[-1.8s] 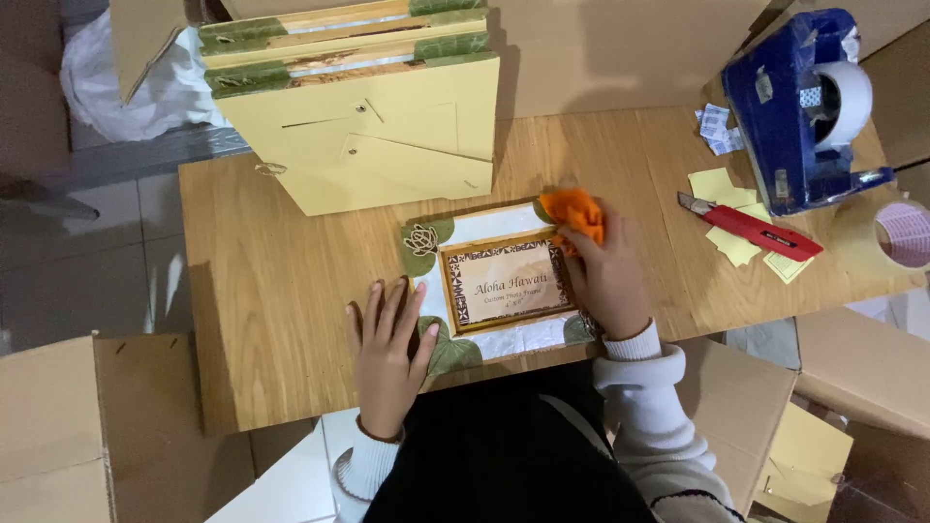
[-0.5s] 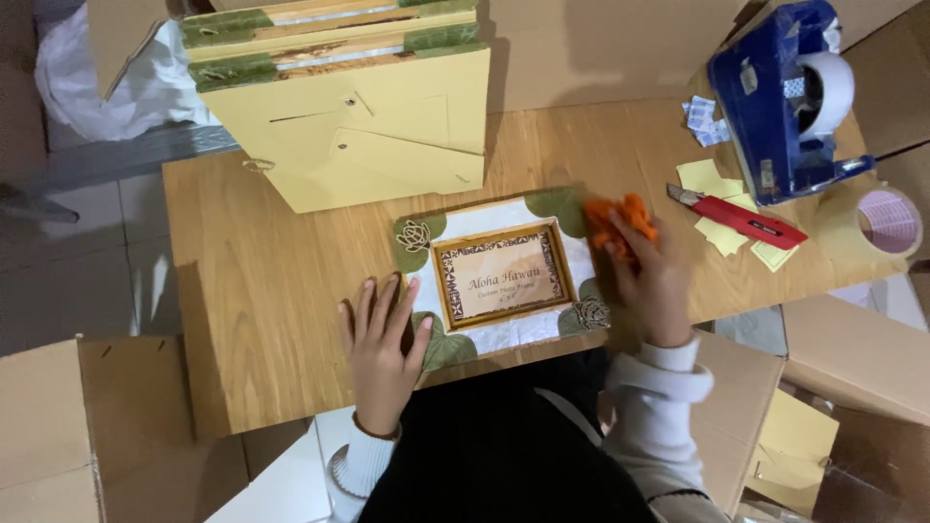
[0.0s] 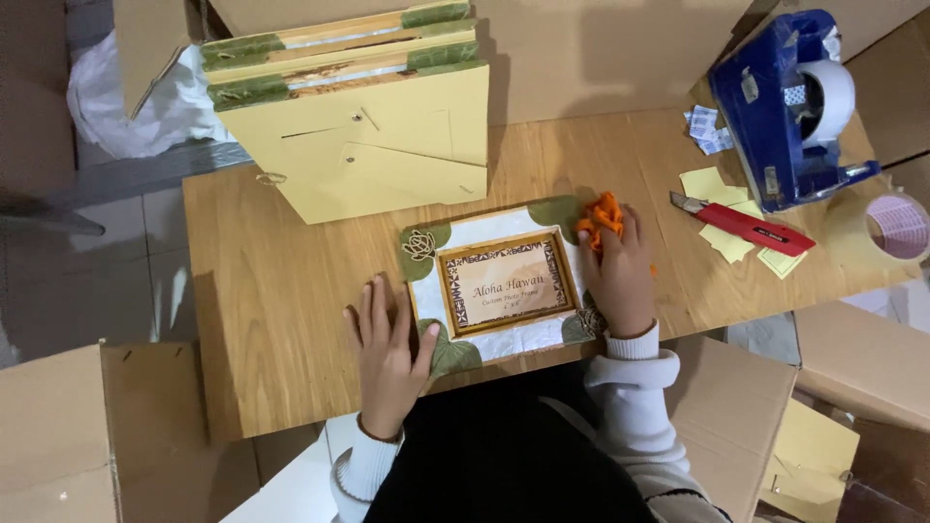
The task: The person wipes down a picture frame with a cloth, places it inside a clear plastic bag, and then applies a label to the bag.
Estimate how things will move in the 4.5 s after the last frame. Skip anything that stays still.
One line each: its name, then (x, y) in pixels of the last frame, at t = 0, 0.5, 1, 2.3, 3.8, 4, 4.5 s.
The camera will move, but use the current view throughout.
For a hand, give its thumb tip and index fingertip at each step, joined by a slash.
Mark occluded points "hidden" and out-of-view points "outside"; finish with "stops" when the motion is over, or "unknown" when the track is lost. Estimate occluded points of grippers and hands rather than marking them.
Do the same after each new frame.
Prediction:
Aloha Hawaii picture frame with green leaf corners: (503, 285) (505, 290) (519, 313) (523, 318) (512, 306) (487, 302) (436, 297)
orange cloth: (603, 219) (638, 234) (622, 267) (467, 312) (607, 262) (608, 279) (561, 320)
left hand: (434, 326)/(407, 284) (430, 350)/(400, 306) (425, 354)/(399, 328) (429, 355)/(413, 336) (426, 349)/(397, 324) (405, 351)/(371, 324) (373, 349)/(344, 333)
right hand: (583, 234)/(593, 230) (614, 252)/(623, 216) (673, 288)/(607, 268) (436, 357)/(457, 326) (618, 275)/(607, 253) (626, 278)/(610, 277) (597, 280)/(547, 268)

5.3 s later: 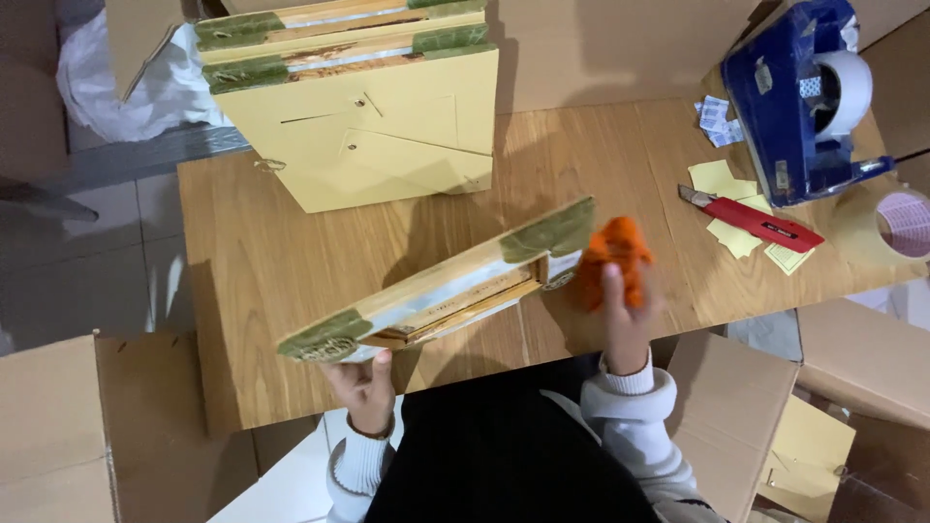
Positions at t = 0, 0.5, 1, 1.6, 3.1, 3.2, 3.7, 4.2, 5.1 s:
Aloha Hawaii picture frame with green leaf corners: (448, 291) (500, 310) (496, 312) (489, 286) (451, 293) (445, 290) (458, 295) (446, 269) (384, 157)
orange cloth: (615, 259) (633, 270) (562, 314) (587, 249) (542, 313) (562, 303) (593, 286) (598, 269) (520, 152)
left hand: (382, 353)/(332, 328) (411, 364)/(398, 351) (413, 359)/(400, 343) (421, 341)/(421, 331) (402, 367)/(364, 332) (391, 367)/(349, 335) (387, 366)/(361, 346) (351, 321)/(312, 276) (316, 201)/(255, 169)
right hand: (614, 265)/(610, 275) (681, 275)/(659, 252) (532, 350)/(557, 294) (587, 266)/(588, 228) (578, 262)/(543, 257) (602, 253)/(565, 241) (587, 289)/(595, 247) (547, 272)/(574, 240) (493, 158)/(511, 123)

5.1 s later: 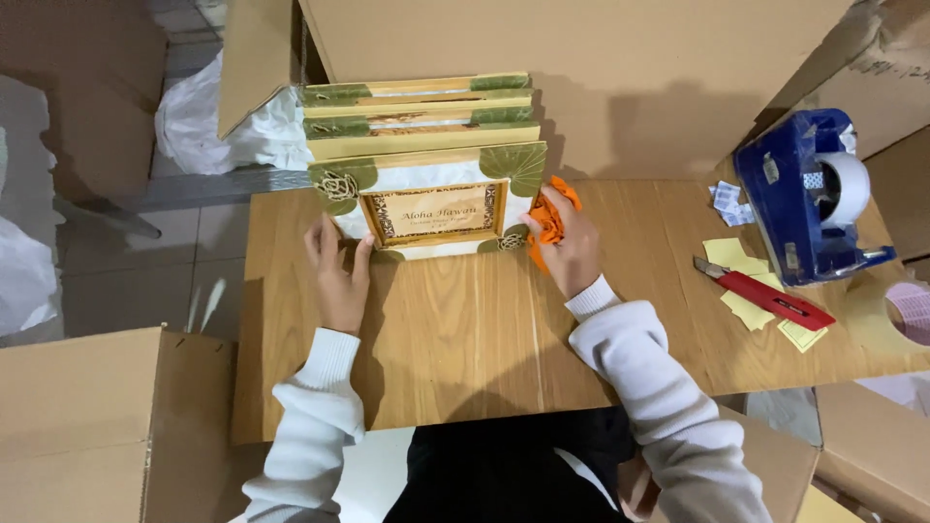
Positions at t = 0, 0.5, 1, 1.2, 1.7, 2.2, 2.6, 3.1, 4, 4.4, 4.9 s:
Aloha Hawaii picture frame with green leaf corners: (432, 208) (432, 202) (431, 202) (431, 201) (427, 201) (422, 200) (413, 192) stops
orange cloth: (549, 215) (595, 232) (541, 244) (541, 242) (541, 243) (577, 261) (899, 272) (894, 230) stops
left hand: (369, 238)/(325, 207) (371, 243)/(322, 208) (373, 239)/(346, 219) (370, 243)/(350, 225) (382, 249)/(337, 208) (373, 261)/(322, 220) (350, 255)/(328, 228) (351, 252)/(338, 230) (362, 256)/(346, 232) (369, 259)/(351, 235) (379, 251)/(364, 227)
right hand: (525, 218)/(543, 190) (598, 192)/(599, 188) (515, 242)/(531, 228) (516, 240)/(529, 225) (518, 253)/(530, 218) (572, 297)/(581, 269) (880, 297)/outside outside (788, 436)/(820, 416) (775, 459)/(782, 434) outside

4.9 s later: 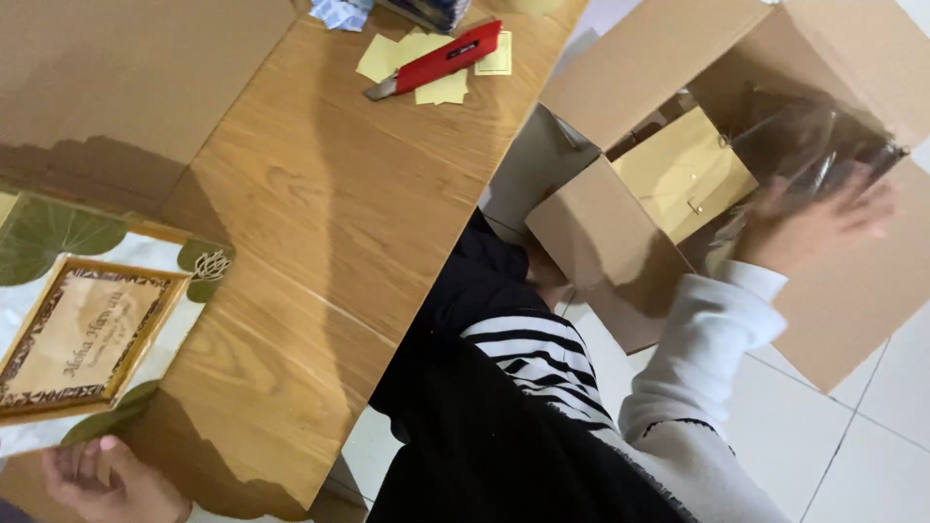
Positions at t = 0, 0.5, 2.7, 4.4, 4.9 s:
clear plastic bag with barcode label: hidden hidden (282, 348) (370, 374) (374, 370)
bunch of clear plastic bags: (806, 153) (805, 172) (596, 154) hidden hidden
left hand: (104, 439)/(47, 452) (111, 448)/(52, 457) (65, 508)/outside (365, 421)/(316, 378) (351, 412)/(276, 387)
right hand: (774, 187)/(852, 169) (751, 204)/(781, 203) (670, 131)/(662, 153) unknown

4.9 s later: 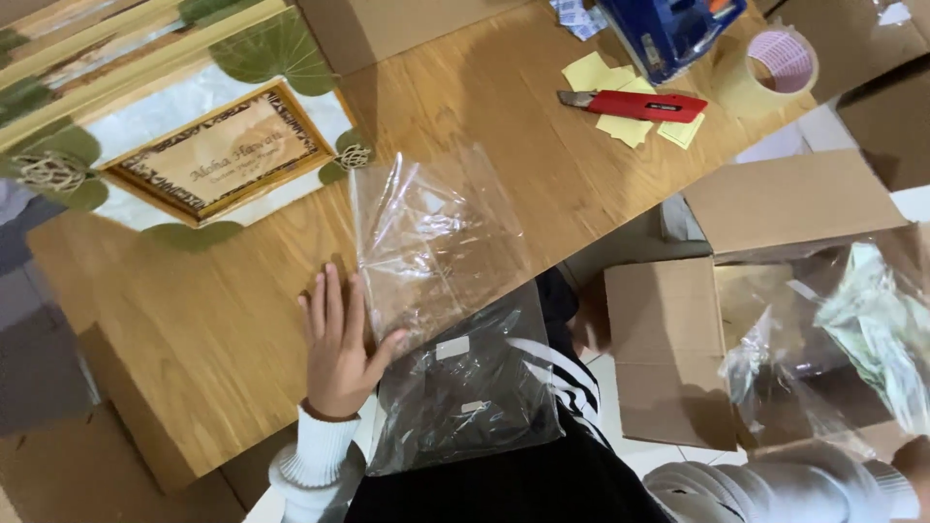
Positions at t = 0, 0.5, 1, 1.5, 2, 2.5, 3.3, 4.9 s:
Aloha Hawaii picture frame with green leaf corners: (211, 148) (211, 148) (211, 148) (211, 148) (211, 148) (211, 148) (225, 179) (615, 82)
clear plastic bag with barcode label: (448, 309) (450, 320) (597, 88) (472, 174) (475, 207) (444, 217) (445, 236) (167, 422)
left hand: (406, 334)/(357, 274) (408, 336)/(370, 283) (357, 345)/(348, 298) (348, 340)/(338, 298) (435, 327)/(418, 288) (444, 361)/(413, 305) (442, 361)/(411, 313) outside

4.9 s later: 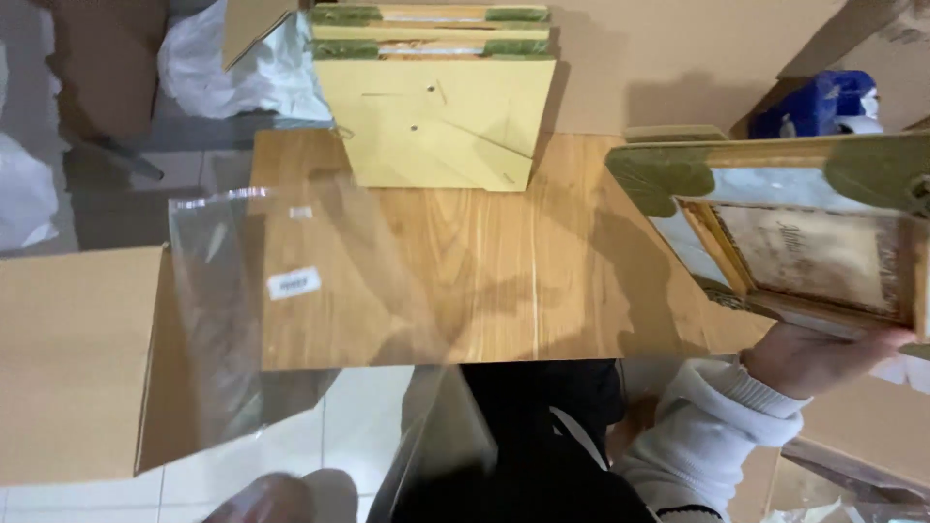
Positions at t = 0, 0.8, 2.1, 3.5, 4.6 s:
Aloha Hawaii picture frame with green leaf corners: (792, 240) (773, 267) (707, 337) (645, 363) (664, 393)
clear plastic bag with barcode label: (312, 320) (425, 295) (425, 288) (424, 277) (401, 277)
left hand: (333, 501)/(312, 491) (535, 405)/(500, 338) (546, 404)/(527, 346) (487, 331)/(482, 293) (502, 357)/(515, 342)
right hand: (904, 343)/(929, 279) (779, 340)/(766, 300) (803, 379)/(776, 339) (683, 375)/(686, 394) (695, 403)/(687, 411)

